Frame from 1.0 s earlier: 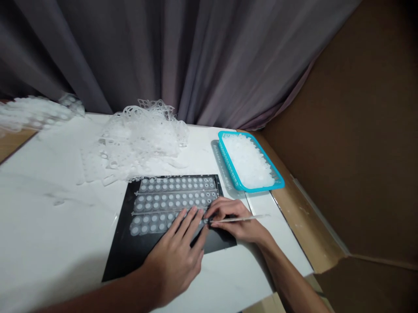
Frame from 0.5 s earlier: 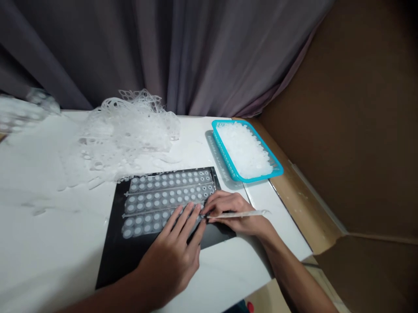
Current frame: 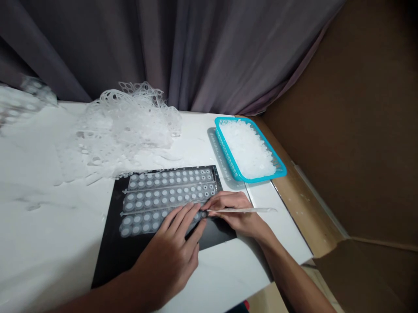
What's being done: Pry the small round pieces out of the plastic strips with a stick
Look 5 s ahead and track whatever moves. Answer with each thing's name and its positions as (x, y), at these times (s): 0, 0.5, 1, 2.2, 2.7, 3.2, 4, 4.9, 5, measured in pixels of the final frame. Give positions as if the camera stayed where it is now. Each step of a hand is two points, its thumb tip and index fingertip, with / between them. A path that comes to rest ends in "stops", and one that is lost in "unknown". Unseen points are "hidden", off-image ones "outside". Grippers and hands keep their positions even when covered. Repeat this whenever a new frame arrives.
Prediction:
thin white stick tool: (240, 210) (240, 212) (241, 215) (241, 227) (239, 203) (239, 207) (240, 210) (237, 198) (239, 201)
left hand: (197, 242)/(208, 221) (197, 243)/(207, 220) (194, 241)/(206, 219) (191, 240)/(206, 221) (189, 236)/(206, 220) (189, 238)/(206, 219) (197, 243)/(206, 221) (192, 239)/(207, 225) (193, 239)/(206, 226)
right hand: (209, 214)/(213, 218) (212, 220)/(212, 225) (212, 219)/(211, 225) (211, 216)/(203, 223) (210, 206)/(212, 210) (207, 211)/(209, 211) (210, 210)/(209, 215) (207, 198)/(217, 205) (207, 201)/(213, 206)

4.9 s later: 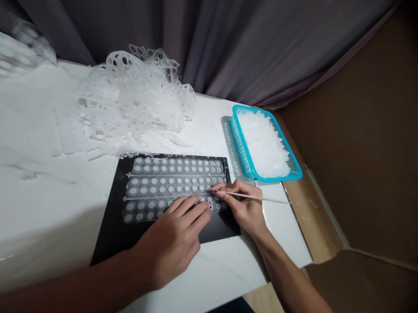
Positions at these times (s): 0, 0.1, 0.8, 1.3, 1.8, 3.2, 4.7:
thin white stick tool: (251, 197) (252, 201) (249, 220) (253, 203) (253, 211) (251, 216) (248, 199)
left hand: (196, 232)/(213, 220) (197, 231)/(212, 221) (197, 230)/(213, 216) (197, 230)/(212, 216) (198, 231)/(214, 216) (199, 233)/(212, 216) (202, 233)/(211, 207)
right hand: (217, 192)/(226, 201) (217, 195)/(222, 202) (218, 206)/(213, 211) (219, 198)/(222, 203) (219, 206)/(219, 210) (219, 208)/(215, 210) (214, 193)/(217, 196)

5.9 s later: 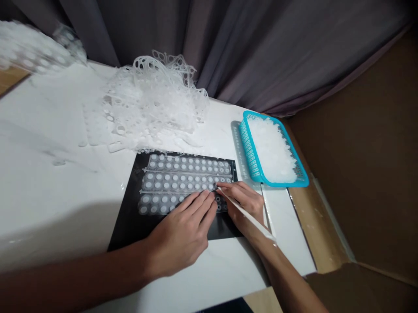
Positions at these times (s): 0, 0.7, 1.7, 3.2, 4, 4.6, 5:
thin white stick tool: (244, 212) (258, 204) (250, 213) (256, 213) (258, 196) (244, 202) (253, 184)
left hand: (211, 230)/(219, 203) (211, 230)/(219, 204) (209, 234)/(214, 213) (209, 232)/(218, 206) stops
right hand: (224, 194)/(217, 196) (226, 192)/(228, 195) (226, 194)/(225, 199) (227, 194)/(227, 202) (230, 184)/(232, 191) (223, 185)/(220, 193) (224, 173)/(229, 182)

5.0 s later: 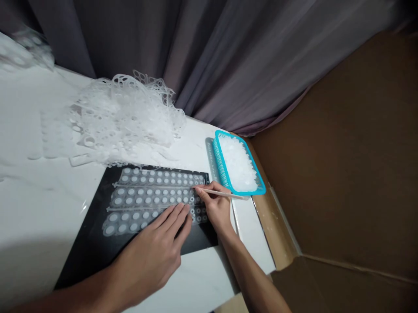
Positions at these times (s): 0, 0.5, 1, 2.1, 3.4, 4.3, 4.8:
thin white stick tool: (221, 193) (220, 190) (219, 191) (218, 185) (215, 188) (214, 177) (212, 185)
left hand: (185, 245)/(192, 216) (184, 245)/(192, 217) (185, 246)/(192, 218) (184, 246)/(191, 217) (185, 246)/(193, 216) (173, 231)/(194, 214) (173, 231)/(194, 213)
right hand: (197, 184)/(201, 193) (195, 184)/(200, 192) (195, 185)/(198, 191) (196, 176)/(197, 184) (194, 179)/(197, 186) (194, 174)/(195, 181) (198, 175)/(197, 182)

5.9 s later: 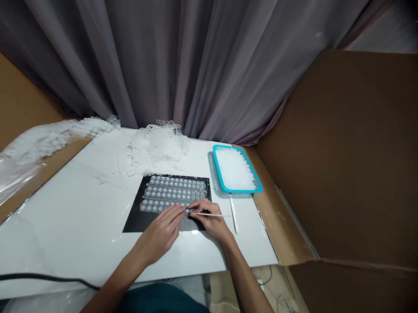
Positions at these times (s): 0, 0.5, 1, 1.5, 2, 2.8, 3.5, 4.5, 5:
thin white stick tool: (210, 215) (207, 217) (210, 211) (207, 212) (210, 212) (198, 221) (207, 212) (207, 202) (206, 203)
right hand: (191, 213)/(195, 218) (192, 213)/(192, 219) (193, 205)/(193, 211) (191, 207)/(193, 212) (192, 207)/(194, 212) (190, 208)/(188, 213) (190, 207)/(193, 211) (191, 198)/(195, 203) (191, 198)/(193, 204)

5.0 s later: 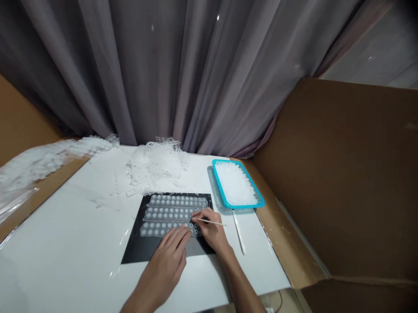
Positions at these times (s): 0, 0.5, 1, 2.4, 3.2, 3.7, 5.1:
thin white stick tool: (209, 222) (211, 211) (209, 223) (209, 215) (206, 215) hidden (213, 196)
right hand: (194, 217)/(196, 223) (196, 206)/(198, 214) (193, 218)/(196, 223) (194, 211)/(197, 218) (194, 208)/(193, 214) unknown

